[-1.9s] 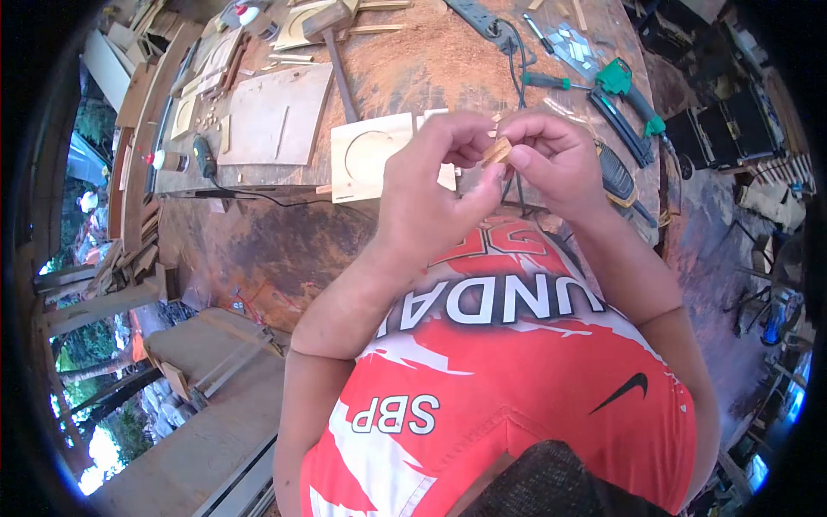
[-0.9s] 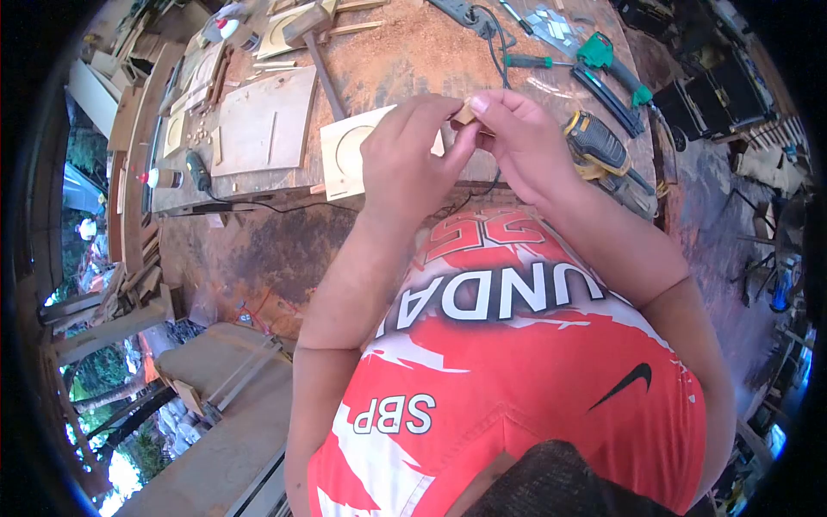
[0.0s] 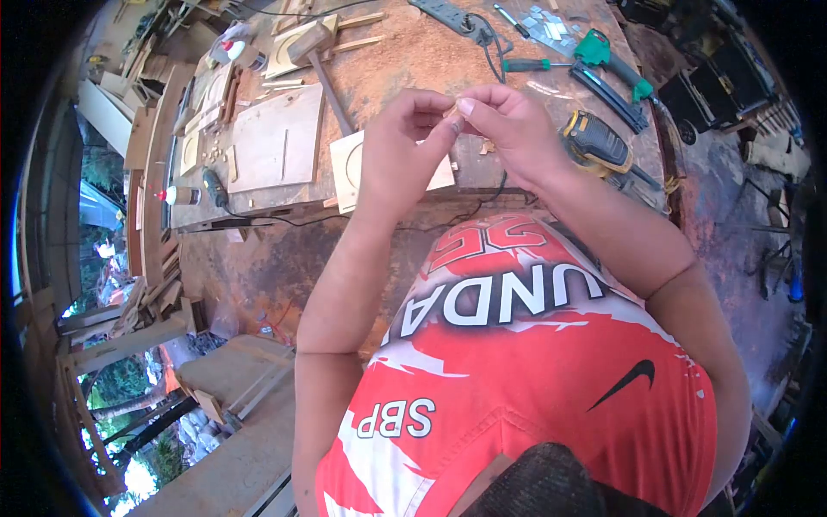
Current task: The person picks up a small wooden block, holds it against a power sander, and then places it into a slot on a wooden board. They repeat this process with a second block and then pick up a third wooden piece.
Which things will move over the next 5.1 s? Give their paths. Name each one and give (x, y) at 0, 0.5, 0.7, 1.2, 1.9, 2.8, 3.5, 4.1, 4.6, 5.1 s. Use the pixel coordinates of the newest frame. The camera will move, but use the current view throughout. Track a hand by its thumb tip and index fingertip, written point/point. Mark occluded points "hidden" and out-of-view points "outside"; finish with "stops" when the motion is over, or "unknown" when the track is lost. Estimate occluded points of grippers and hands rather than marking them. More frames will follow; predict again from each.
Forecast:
small wooden block: (454, 114) (457, 113) (444, 122) (418, 131) (426, 100) (425, 116) (438, 135) (452, 155) (448, 145) (443, 142)
yellow and black power sander: (598, 143) (598, 143) (598, 143) (574, 144) (531, 100) (522, 101) (546, 103) (554, 118) (560, 124) (555, 102)
left hand: (459, 120)/(445, 103) (460, 124)/(445, 97) (443, 129)/(422, 107) (413, 135)/(386, 129) (424, 110)/(380, 115) (425, 127)/(378, 138) (438, 146)/(395, 154) (452, 159)/(412, 169) (447, 149)/(406, 162) (438, 145)/(401, 153)
right hand: (462, 98)/(455, 100) (466, 113)/(458, 102) (496, 119)/(489, 70) (584, 144)/(571, 107) (583, 139)/(589, 53) (575, 133)/(582, 44) (594, 126)/(606, 42) (598, 134)/(614, 51) (597, 139)/(614, 58) (593, 116)/(600, 44)

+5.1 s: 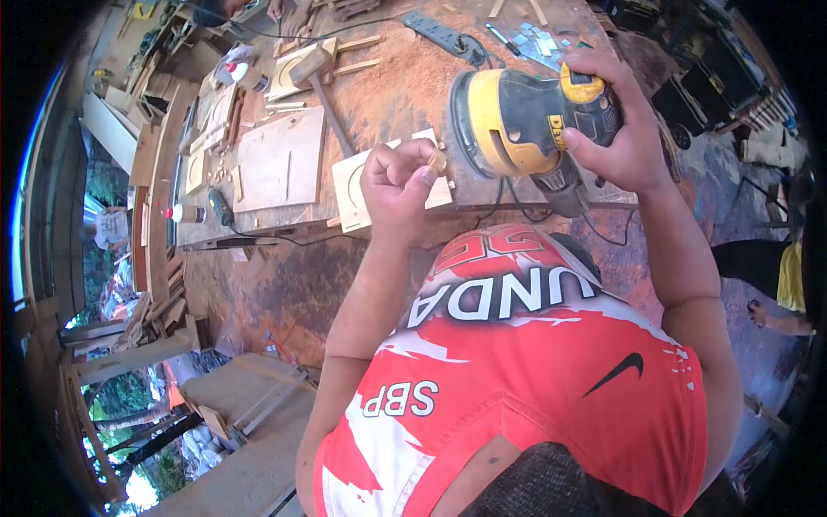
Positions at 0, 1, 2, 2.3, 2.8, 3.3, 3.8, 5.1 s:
small wooden block: (437, 163) (430, 158) (461, 173) (465, 179) (449, 182) (421, 191) (413, 199) (411, 165)
yellow and black power sander: (532, 121) (540, 157) (536, 136) (534, 130) (540, 137) (562, 173) (557, 159) (569, 153)
left hand: (432, 165)/(399, 174) (422, 159)/(422, 133) (459, 176)/(432, 172) (459, 182)/(431, 182) (443, 178)/(445, 156) (417, 194)/(422, 180) (404, 199)/(406, 188) (407, 177)/(397, 159)
right hand: (572, 131)/(574, 63) (555, 153)/(550, 114) (580, 149)/(580, 74) (576, 142)/(577, 67) (575, 153)/(582, 92) (564, 161)/(553, 108) (562, 153)/(552, 102) (573, 145)/(569, 100)

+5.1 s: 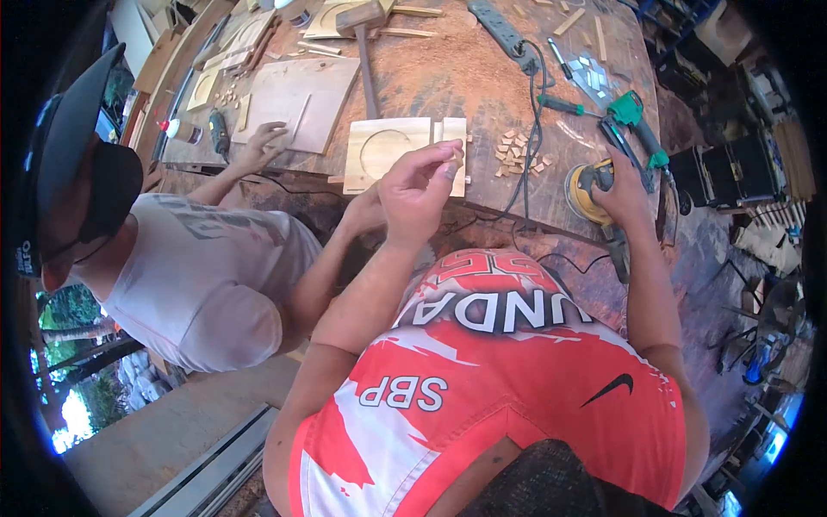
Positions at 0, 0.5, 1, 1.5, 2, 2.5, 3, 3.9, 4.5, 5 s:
small wooden block: (457, 154) (482, 154) (547, 156) (559, 173) (553, 167) (540, 170) (530, 204) (506, 226) (484, 277) (527, 211)
yellow and black power sander: (594, 191) (589, 194) (577, 189) (577, 189) (577, 189) (577, 189) (577, 189) (577, 189) (578, 187) (616, 219)
left hand: (448, 164)/(446, 143) (478, 164)/(463, 135) (539, 164)/(536, 144) (548, 176)/(544, 156) (546, 179)/(535, 158) (461, 162)/(460, 151) (418, 162)/(430, 144) (506, 233)/(507, 217) (479, 277)/(484, 273) (522, 216)/(521, 206)
right hand: (600, 184)/(611, 143) (589, 191)/(599, 148) (551, 180)/(562, 155) (567, 184)/(569, 161) (559, 181)/(563, 156) (544, 182)/(543, 163) (536, 212)/(535, 198) (509, 232)/(510, 222) (571, 177)/(577, 141) (645, 223)/(656, 162)

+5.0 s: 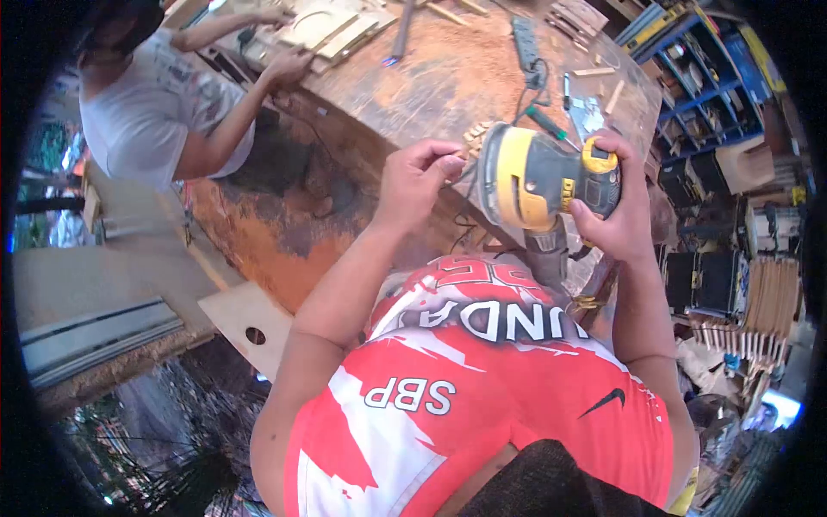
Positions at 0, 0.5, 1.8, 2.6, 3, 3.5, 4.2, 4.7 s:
small wooden block: (463, 155) (489, 115) (468, 135) (471, 157) (474, 146) (463, 135) (468, 141) (466, 144)
yellow and black power sander: (545, 178) (569, 149) (550, 139) (563, 137) (549, 140) (552, 138) (557, 140) (549, 145)
left hand: (456, 156)/(459, 149) (481, 115)/(486, 108) (457, 133)/(461, 128) (470, 144)/(476, 141) (471, 143)/(474, 141) (453, 134)/(460, 127) (458, 139)/(460, 133) (461, 140)/(466, 134)
right hand: (576, 196)/(601, 136) (594, 178)/(621, 120) (585, 166)/(612, 108) (587, 171)/(617, 109) (584, 169)/(610, 106) (585, 166)/(614, 106) (586, 170)/(616, 108) (582, 179)/(608, 112)

